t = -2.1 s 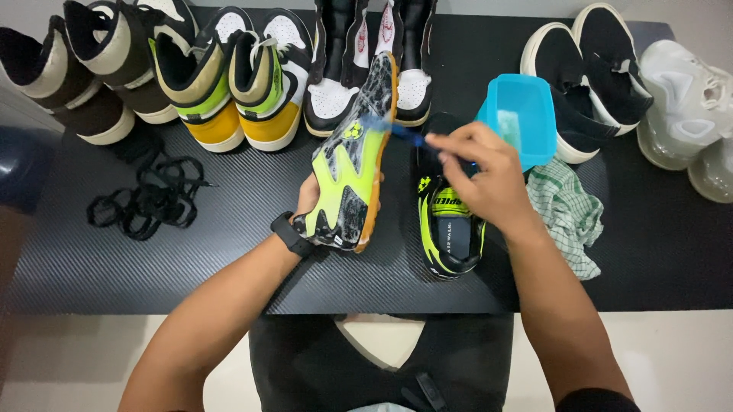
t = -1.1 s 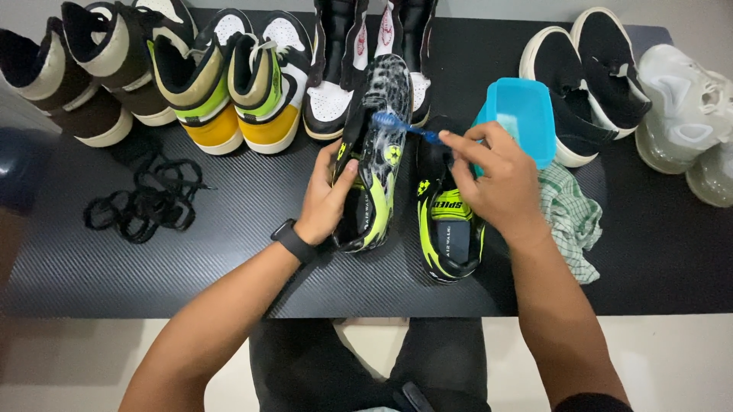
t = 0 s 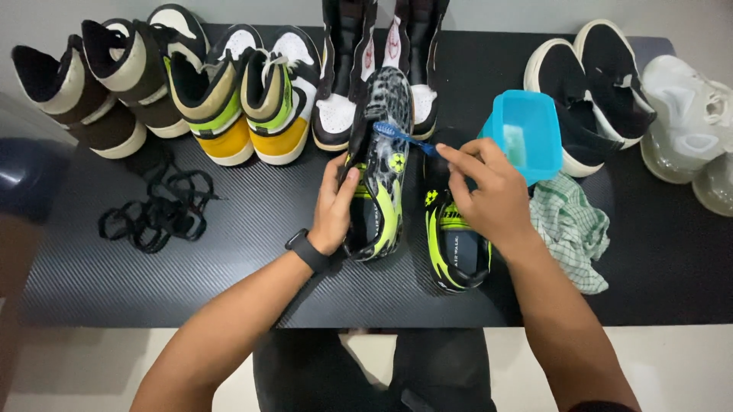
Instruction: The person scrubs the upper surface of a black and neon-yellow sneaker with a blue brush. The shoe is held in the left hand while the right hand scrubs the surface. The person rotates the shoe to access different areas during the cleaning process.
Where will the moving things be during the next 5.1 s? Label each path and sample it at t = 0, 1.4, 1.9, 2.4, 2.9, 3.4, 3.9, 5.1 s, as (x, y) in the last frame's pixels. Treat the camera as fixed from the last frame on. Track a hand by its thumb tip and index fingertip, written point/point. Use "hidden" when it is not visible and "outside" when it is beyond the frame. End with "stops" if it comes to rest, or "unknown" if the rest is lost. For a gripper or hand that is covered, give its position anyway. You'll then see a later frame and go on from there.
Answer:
black and neon-yellow soapy sneaker: (378, 166) (376, 165) (372, 161) (380, 173) (391, 183) (380, 173) (363, 169) (364, 165)
blue toothbrush: (426, 148) (430, 144) (423, 156) (446, 134) (453, 131) (452, 125) (432, 138) (410, 160)
left hand: (353, 171)/(352, 154) (348, 168)/(355, 154) (351, 170)/(349, 151) (360, 175)/(351, 152) (376, 184)/(363, 158) (346, 171)/(359, 156) (345, 164)/(356, 177) (354, 171)/(364, 179)
right hand: (460, 164)/(438, 149) (463, 161)/(444, 145) (455, 167)/(438, 157) (476, 153)/(458, 141) (481, 151)/(465, 135) (477, 152)/(462, 132) (464, 158)/(446, 142) (444, 173)/(422, 160)

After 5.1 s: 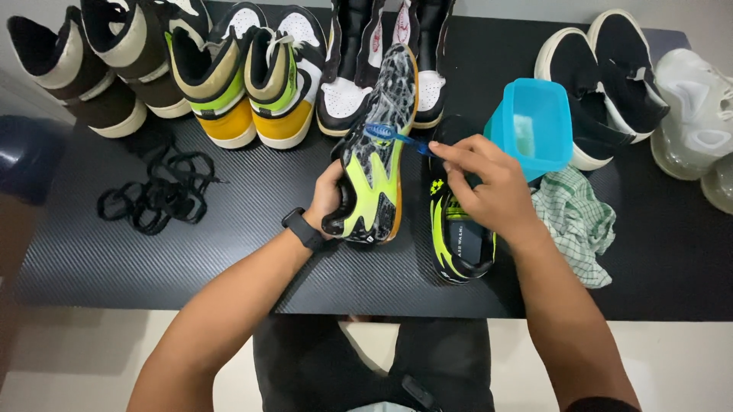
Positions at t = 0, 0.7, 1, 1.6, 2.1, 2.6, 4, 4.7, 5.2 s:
blue toothbrush: (420, 148) (423, 145) (429, 139) (433, 140) (436, 131) (431, 140) (426, 152) (414, 168) (410, 186)
left hand: (363, 157)/(373, 166) (353, 151)/(364, 166) (355, 147)/(364, 165) (353, 147)/(373, 161) (340, 136)/(367, 147) (357, 148)/(372, 153) (356, 159)/(348, 133) (351, 148)/(358, 129) (348, 150)/(375, 141)
right hand: (454, 161)/(433, 148) (460, 158)/(436, 140) (464, 155)/(439, 140) (467, 153)/(443, 140) (470, 148)/(447, 133) (464, 154)/(444, 140) (460, 161)/(440, 151) (446, 174)/(426, 165) (444, 186)/(425, 186)

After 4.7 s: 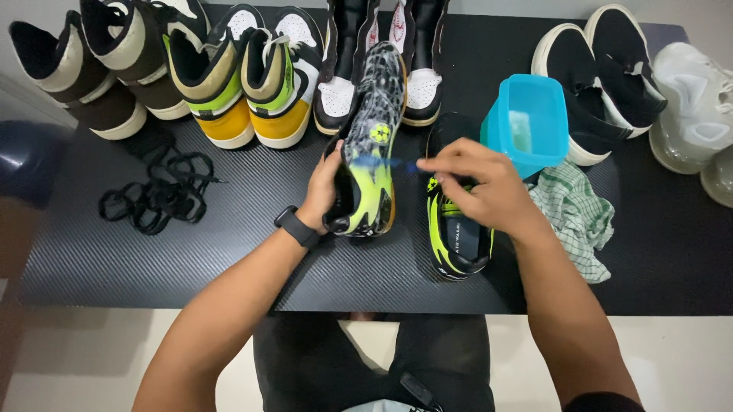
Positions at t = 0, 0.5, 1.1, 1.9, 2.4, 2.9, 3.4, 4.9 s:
black and neon-yellow soapy sneaker: (370, 144) (364, 147) (365, 149) (365, 149) (365, 148) (358, 151) (358, 153) (374, 148)
blue toothbrush: (409, 166) (405, 183) (390, 215) (388, 208) (405, 220) (408, 194) (414, 170) (429, 132)
left hand: (347, 147)/(354, 128) (342, 148)/(370, 139) (349, 147)/(371, 146) (350, 142)/(368, 146) (348, 140)/(366, 143) (339, 149)/(357, 156) (344, 154)/(354, 170) (348, 159)/(353, 135)
right hand: (441, 171)/(420, 163) (439, 183)/(420, 184) (423, 206)/(404, 214) (419, 203)/(400, 208) (431, 208)/(418, 218) (434, 190)/(423, 195) (445, 168)/(428, 167) (465, 150)/(442, 134)

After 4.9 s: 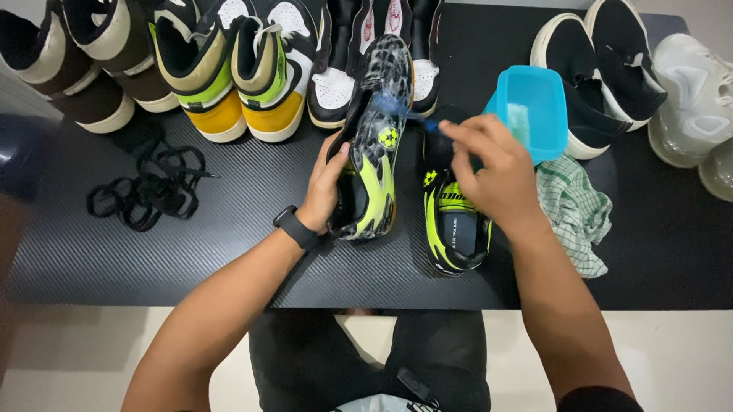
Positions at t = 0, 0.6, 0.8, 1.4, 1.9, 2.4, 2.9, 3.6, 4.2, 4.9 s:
black and neon-yellow soapy sneaker: (371, 141) (370, 140) (370, 140) (367, 141) (377, 145) (384, 150) (368, 143) (361, 144) (360, 141) (353, 151)
blue toothbrush: (428, 124) (431, 122) (427, 128) (433, 121) (458, 108) (461, 102) (446, 110) (426, 133) (425, 130) (428, 123)
left hand: (345, 151)/(350, 127) (345, 149)/(351, 128) (344, 150)/(351, 127) (347, 149)/(352, 124) (349, 150)/(352, 125) (357, 154)/(358, 127) (340, 155)/(369, 138) (328, 134)/(354, 138) (334, 143)/(355, 147) (326, 172)/(381, 172)
right hand: (464, 142)/(441, 126) (466, 141)/(443, 124) (462, 145)/(440, 130) (466, 139)/(445, 124) (486, 129)/(466, 112) (486, 127)/(470, 107) (472, 132)/(456, 115) (459, 147)/(438, 134) (456, 144)/(437, 129) (456, 142)/(440, 126)

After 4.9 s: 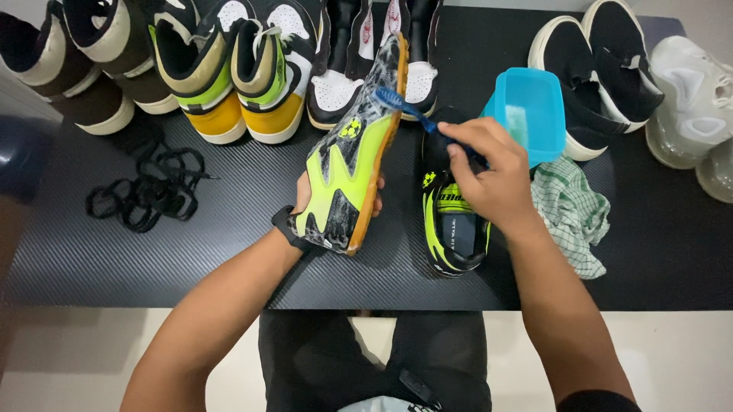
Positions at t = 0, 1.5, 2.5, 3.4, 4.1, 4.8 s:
black and neon-yellow soapy sneaker: (354, 152) (376, 151) (353, 144) (363, 145) (371, 142) (376, 142)
blue toothbrush: (428, 125) (451, 106) (422, 128) (422, 122) (427, 123) (428, 122)
left hand: (326, 173)/(382, 173) (353, 161)/(366, 152) (339, 141)/(347, 164) (354, 161)/(367, 165) (358, 139)/(364, 166) (358, 156)/(350, 127)
right hand: (456, 143)/(441, 128) (475, 132)/(460, 109) (453, 144)/(432, 126) (451, 142)/(433, 123) (456, 141)/(438, 124) (461, 139)/(440, 123)

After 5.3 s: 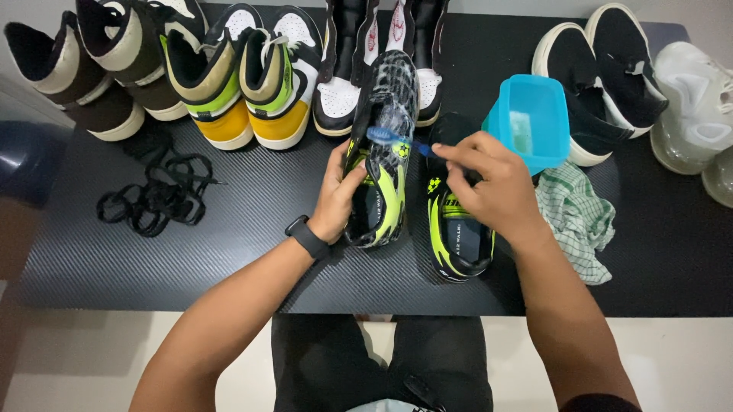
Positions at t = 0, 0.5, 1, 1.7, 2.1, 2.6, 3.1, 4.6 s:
black and neon-yellow soapy sneaker: (381, 151) (377, 150) (377, 150) (362, 149) (363, 154) (363, 158) (360, 159) (346, 144)
blue toothbrush: (424, 149) (417, 154) (417, 160) (412, 156) (414, 152) (420, 147) (420, 146) (407, 173)
left hand: (361, 166)/(356, 139) (354, 159)/(353, 138) (354, 160)/(354, 137) (347, 147)/(361, 165) (351, 150)/(364, 164) (348, 157)/(361, 163) (343, 161)/(365, 162) (324, 159)/(381, 167)
right hand: (459, 159)/(435, 148) (452, 166)/(430, 153) (451, 171)/(429, 157) (446, 165)/(424, 155) (448, 163)/(427, 151) (449, 162)/(435, 150) (450, 158)/(434, 145) (442, 177)/(420, 169)

